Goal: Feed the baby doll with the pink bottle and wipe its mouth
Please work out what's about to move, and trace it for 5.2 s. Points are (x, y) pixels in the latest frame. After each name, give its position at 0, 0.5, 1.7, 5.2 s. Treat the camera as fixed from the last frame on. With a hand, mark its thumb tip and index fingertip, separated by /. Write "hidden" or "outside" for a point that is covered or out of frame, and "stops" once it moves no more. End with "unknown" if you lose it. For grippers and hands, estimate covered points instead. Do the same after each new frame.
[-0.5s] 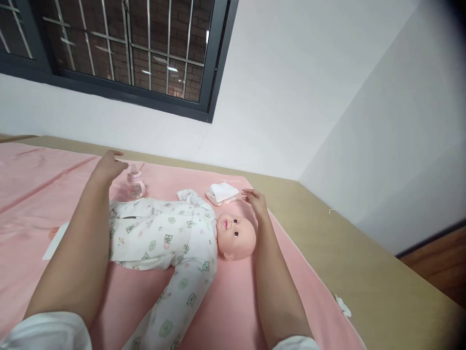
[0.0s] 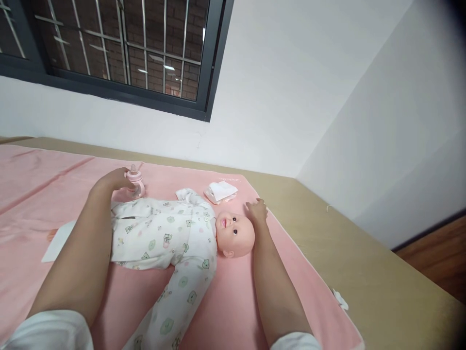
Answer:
pink baby bottle: (135, 182) hidden (206, 178) (254, 196)
clear bottle cap: (250, 207) (257, 199) (214, 159) (260, 187)
right hand: (250, 203)/(258, 198) (250, 199)/(261, 194) (220, 171)/(227, 142) (272, 221)/(278, 218)

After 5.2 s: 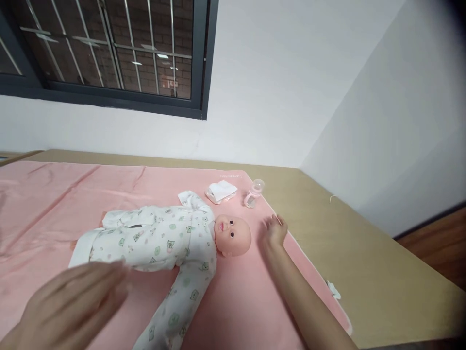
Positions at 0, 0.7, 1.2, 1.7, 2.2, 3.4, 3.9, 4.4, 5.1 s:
baby doll in printed pajamas: (169, 236) (171, 235) (168, 233) (168, 227) (168, 215) (176, 215) stops
left hand: (112, 294)/(133, 267) (114, 258)/(134, 211) (124, 251)/(144, 206) (127, 233)/(145, 200) (134, 221)/(149, 191) (153, 194)/(163, 175) (187, 189)/(193, 179) (186, 185)/(192, 179) (188, 181)/(190, 182)
right hand: (270, 218)/(277, 215) (232, 265)/(224, 254) (215, 257)/(210, 243) (220, 256)/(219, 245) (214, 238)/(215, 231) (217, 257)/(207, 241) (255, 185)/(258, 172) (252, 189)/(259, 177) (247, 190)/(252, 181)

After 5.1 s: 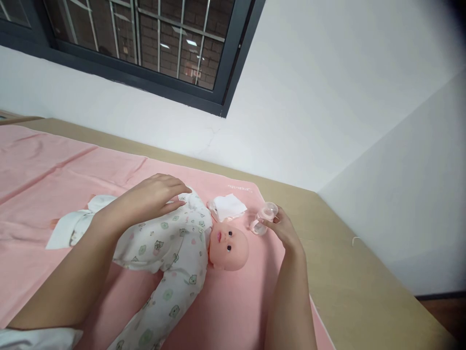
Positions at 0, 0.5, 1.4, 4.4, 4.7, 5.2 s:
pink baby bottle: (263, 220) (261, 203) (206, 219) hidden (137, 181) (138, 185)
clear bottle cap: (270, 211) (279, 199) (227, 211) (255, 218) stops
left hand: (188, 200)/(190, 197) (191, 200)/(203, 183) (197, 233)/(218, 193) unknown
right hand: (259, 217)/(266, 205) (256, 206)/(264, 190) (200, 235)/(212, 200) (245, 218)/(267, 211) (249, 216)/(267, 209) (263, 214)/(268, 210)

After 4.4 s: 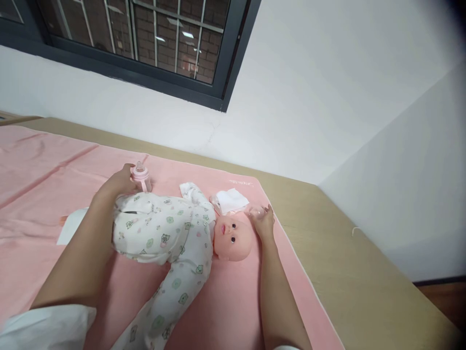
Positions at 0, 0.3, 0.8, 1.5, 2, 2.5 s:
right hand: (248, 212)/(269, 204) (251, 209)/(269, 203) (266, 207)/(271, 203) (269, 208)/(262, 207) (245, 206)/(243, 218) (233, 210)/(237, 221)

